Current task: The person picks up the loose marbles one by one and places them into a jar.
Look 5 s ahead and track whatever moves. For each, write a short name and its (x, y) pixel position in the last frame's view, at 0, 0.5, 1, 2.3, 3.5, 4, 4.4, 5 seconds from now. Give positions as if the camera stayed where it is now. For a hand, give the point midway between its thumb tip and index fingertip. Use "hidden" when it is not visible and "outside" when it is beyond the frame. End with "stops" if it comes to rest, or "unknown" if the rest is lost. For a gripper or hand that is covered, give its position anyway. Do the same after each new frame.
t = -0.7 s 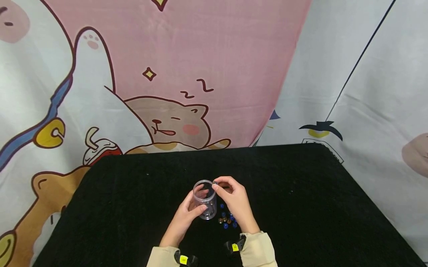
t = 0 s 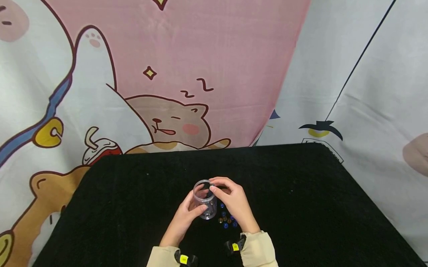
right hand: (216, 185) (216, 185) (216, 185) (220, 184) (219, 193) (219, 197) (222, 202) (224, 202)

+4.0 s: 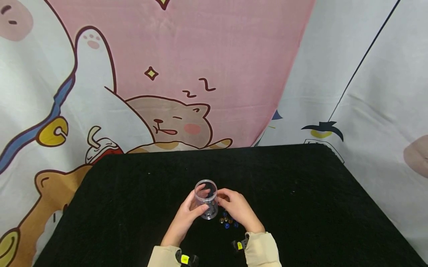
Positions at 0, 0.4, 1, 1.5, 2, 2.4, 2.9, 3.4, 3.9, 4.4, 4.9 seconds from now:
blue glass marble: (223, 206) (223, 206) (223, 206) (223, 205) (224, 202) (224, 193) (223, 182) (220, 181) (217, 183) (213, 184) hidden
right hand: (220, 197) (223, 202) (225, 202) (226, 202) (227, 200) (228, 193) (228, 182) (226, 181) (222, 183) (217, 185) (218, 185)

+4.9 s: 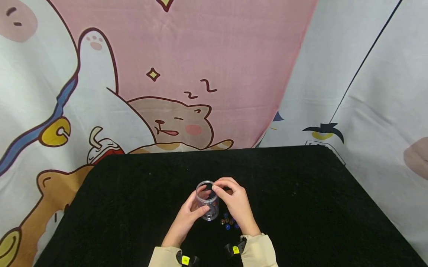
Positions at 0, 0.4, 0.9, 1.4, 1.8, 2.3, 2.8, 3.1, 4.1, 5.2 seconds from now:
right hand: (219, 186) (219, 186) (219, 186) (219, 186) (222, 184) (224, 185) (222, 189) (222, 193) (224, 202) (232, 211)

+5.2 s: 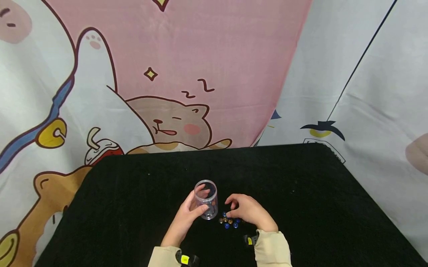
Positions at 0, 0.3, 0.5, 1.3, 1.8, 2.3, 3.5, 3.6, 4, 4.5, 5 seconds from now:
dark blue glass marble: hidden hidden hidden hidden (227, 206) (225, 202) (219, 182) (217, 183) (215, 183) (211, 185) hidden
right hand: (231, 210) (230, 214) (230, 214) (229, 206) (230, 205) (230, 203) (223, 183) (222, 183) (219, 183) (216, 186) (215, 187)

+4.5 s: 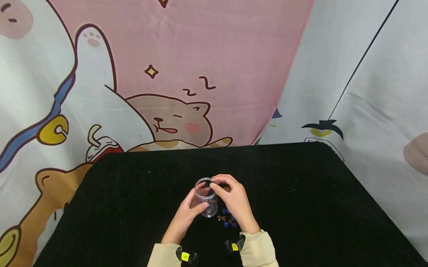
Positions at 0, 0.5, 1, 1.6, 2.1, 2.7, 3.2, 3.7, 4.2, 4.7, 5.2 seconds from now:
right hand: (217, 183) (216, 183) (215, 184) (215, 183) (215, 183) (216, 182) (219, 181) (223, 186) (222, 196) (224, 207) (227, 207)

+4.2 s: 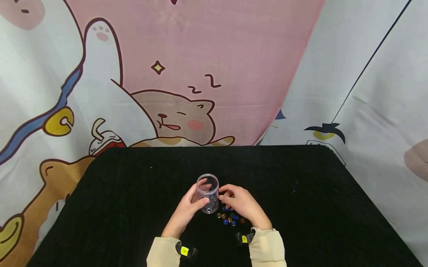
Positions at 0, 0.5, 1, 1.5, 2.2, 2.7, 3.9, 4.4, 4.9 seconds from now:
blue glass marble: (228, 208) (228, 207) (227, 206) (227, 205) (228, 204) (226, 200) (222, 177) (217, 178) (215, 179)
right hand: (224, 194) (225, 205) (228, 205) (231, 205) (232, 205) (231, 201) (226, 178) (222, 178) (220, 179)

